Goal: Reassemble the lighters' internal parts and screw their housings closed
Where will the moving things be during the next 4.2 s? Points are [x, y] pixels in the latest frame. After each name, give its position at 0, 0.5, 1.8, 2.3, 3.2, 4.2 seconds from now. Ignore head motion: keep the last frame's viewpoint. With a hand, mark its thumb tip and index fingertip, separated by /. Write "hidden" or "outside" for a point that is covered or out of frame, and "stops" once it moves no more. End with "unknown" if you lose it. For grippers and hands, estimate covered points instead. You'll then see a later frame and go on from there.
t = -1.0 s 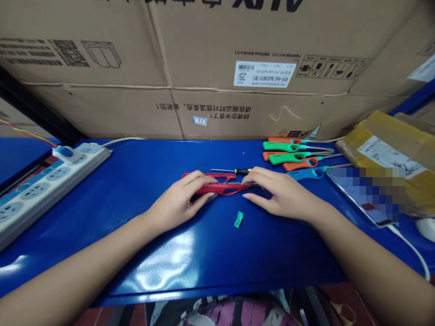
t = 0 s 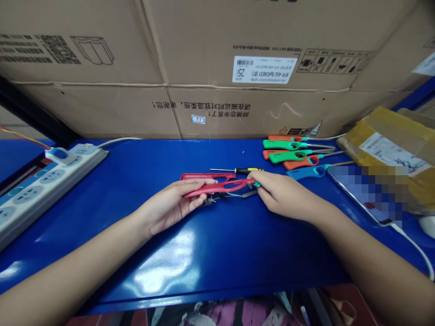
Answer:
red lighter housing half: [217, 187] [217, 185] [232, 218] stops
lighter fuel tank and metal nozzle assembly: [245, 194] [241, 192] [242, 195] [240, 194] [240, 192] [250, 187]
green plastic lighter trigger: [256, 184] [253, 194] [248, 189] [238, 185] stops
left hand: [203, 185]/[213, 180] [212, 183]/[215, 181] [219, 216]/[221, 210] [201, 197]/[206, 196] [213, 199]/[196, 206] [210, 190]/[214, 182]
right hand: [259, 187]/[253, 189] [240, 203]/[239, 196] [246, 194]/[244, 192] [239, 193]/[233, 179] [248, 192]/[246, 191] [259, 190]/[257, 190]

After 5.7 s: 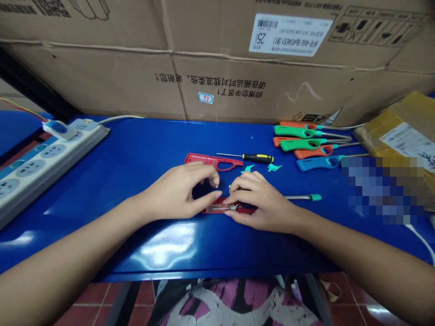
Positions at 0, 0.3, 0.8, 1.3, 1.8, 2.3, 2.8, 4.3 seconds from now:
red lighter housing half: [232, 207] [231, 207] [232, 204] [238, 199] [240, 199] [239, 199] [239, 198] [229, 183]
lighter fuel tank and metal nozzle assembly: [253, 206] [252, 206] [251, 203] [260, 194] [256, 198] [252, 197] [250, 199] [256, 181]
left hand: [217, 195]/[217, 189] [210, 213]/[220, 202] [215, 211]/[219, 202] [223, 206]/[230, 192] [224, 207]/[234, 203] [228, 207]/[236, 204] [227, 206]/[236, 201] [214, 192]/[221, 189]
right hand: [227, 212]/[227, 210] [227, 211]/[227, 208] [228, 211]/[231, 206] [259, 182]/[259, 184] [243, 183]/[241, 184] [246, 191]/[240, 193] [249, 193]/[239, 198] [269, 182]/[265, 184]

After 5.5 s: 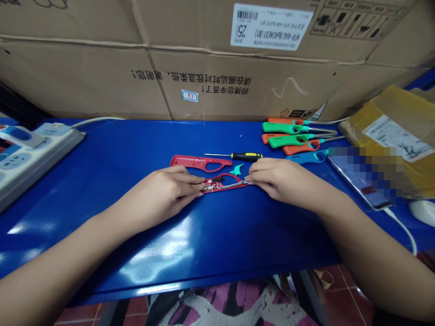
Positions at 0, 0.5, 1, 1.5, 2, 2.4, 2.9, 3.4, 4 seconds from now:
left hand: [203, 194]/[213, 188] [203, 193]/[212, 187] [203, 193]/[212, 188] [203, 193]/[213, 188] [202, 193]/[212, 188] [220, 193]/[223, 184] [243, 185]/[241, 183] [241, 184]/[239, 185] [240, 185]/[241, 178]
right hand: [252, 180]/[248, 188] [250, 181]/[250, 187] [246, 181]/[244, 183] [245, 180]/[246, 184] [250, 184]/[245, 179] [251, 182]/[249, 182] [250, 181]/[247, 184] stops

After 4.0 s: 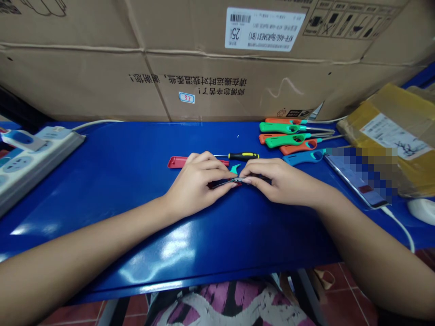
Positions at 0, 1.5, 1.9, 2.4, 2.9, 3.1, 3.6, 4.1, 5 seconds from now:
lighter fuel tank and metal nozzle assembly: [239, 180] [240, 185] [239, 187] [238, 187] [237, 187] [237, 187] [239, 187] [237, 187] [233, 190]
left hand: [236, 185]/[237, 179] [230, 186]/[234, 189] [232, 191]/[239, 191] [233, 191]/[239, 192] [234, 189]/[240, 192] [234, 189]/[240, 191] [233, 192]/[239, 191] [215, 187]/[217, 186] [209, 200]/[218, 195]
right hand: [245, 179]/[241, 184] [244, 188]/[243, 187] [242, 188]/[243, 189] [243, 186]/[241, 190] [241, 184]/[241, 189] [242, 184]/[242, 189] [242, 187]/[241, 188] [234, 184]/[236, 187] [226, 192]/[227, 195]

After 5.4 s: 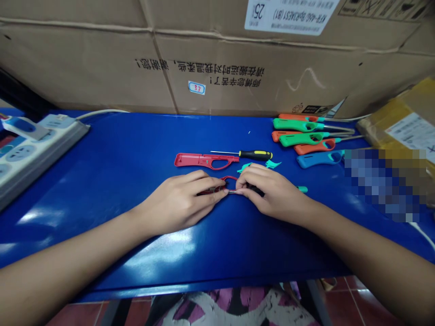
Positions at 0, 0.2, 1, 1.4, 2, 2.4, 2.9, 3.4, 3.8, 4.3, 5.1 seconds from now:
red lighter housing half: [219, 187] [219, 188] [219, 188] [218, 188] [217, 189] [216, 189] [223, 189] [224, 188] [224, 189] [221, 190] [207, 191]
lighter fuel tank and metal nozzle assembly: [243, 190] [244, 190] [248, 191] [246, 191] [245, 191] [243, 192] [252, 190] stops
green plastic lighter trigger: [243, 168] [243, 168] [243, 168] [243, 168] [243, 168] [243, 168] [243, 168] [241, 173] [238, 181] [238, 177] [226, 185]
left hand: [216, 202]/[232, 194] [216, 201]/[233, 193] [214, 202]/[233, 195] [197, 187]/[202, 188] [198, 188]/[202, 191] [199, 189]/[203, 192] [202, 186]/[210, 180] [211, 197]/[224, 189] [213, 198]/[226, 188] [220, 202]/[227, 173] [227, 196]/[231, 179]
right hand: [239, 188]/[241, 193] [240, 187]/[242, 192] [244, 188]/[238, 191] [244, 188]/[237, 192] [243, 193]/[229, 190] [239, 205]/[221, 199] [258, 168]/[255, 169] [246, 178]/[243, 171] [245, 184]/[240, 179] [242, 179]/[242, 178] [234, 195]/[231, 180]

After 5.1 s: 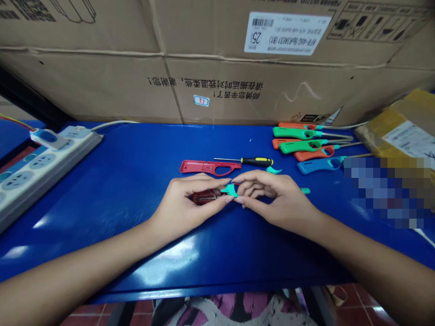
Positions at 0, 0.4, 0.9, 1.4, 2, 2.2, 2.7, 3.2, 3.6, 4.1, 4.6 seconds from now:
red lighter housing half: [212, 196] [222, 195] [227, 195] stops
green plastic lighter trigger: [230, 190] [240, 183] [240, 191] [237, 192] [234, 192] [234, 192] [236, 192] [232, 193] [233, 193] stops
left hand: [231, 200]/[234, 184] [225, 200]/[229, 183] [219, 202]/[226, 194] [220, 202]/[226, 194] [221, 202]/[227, 193] [221, 203]/[228, 195] [220, 202]/[227, 192] [218, 204]/[239, 197] [220, 205]/[239, 197] [218, 207]/[236, 199] [218, 208]/[236, 200]
right hand: [237, 200]/[234, 185] [247, 189]/[238, 182] [247, 192]/[236, 190] [248, 193]/[247, 196] [243, 194]/[244, 196] [242, 194]/[246, 197] [249, 191]/[247, 194] [242, 197]/[247, 189] [242, 196]/[242, 184] [243, 198]/[235, 187] [246, 198]/[239, 189]

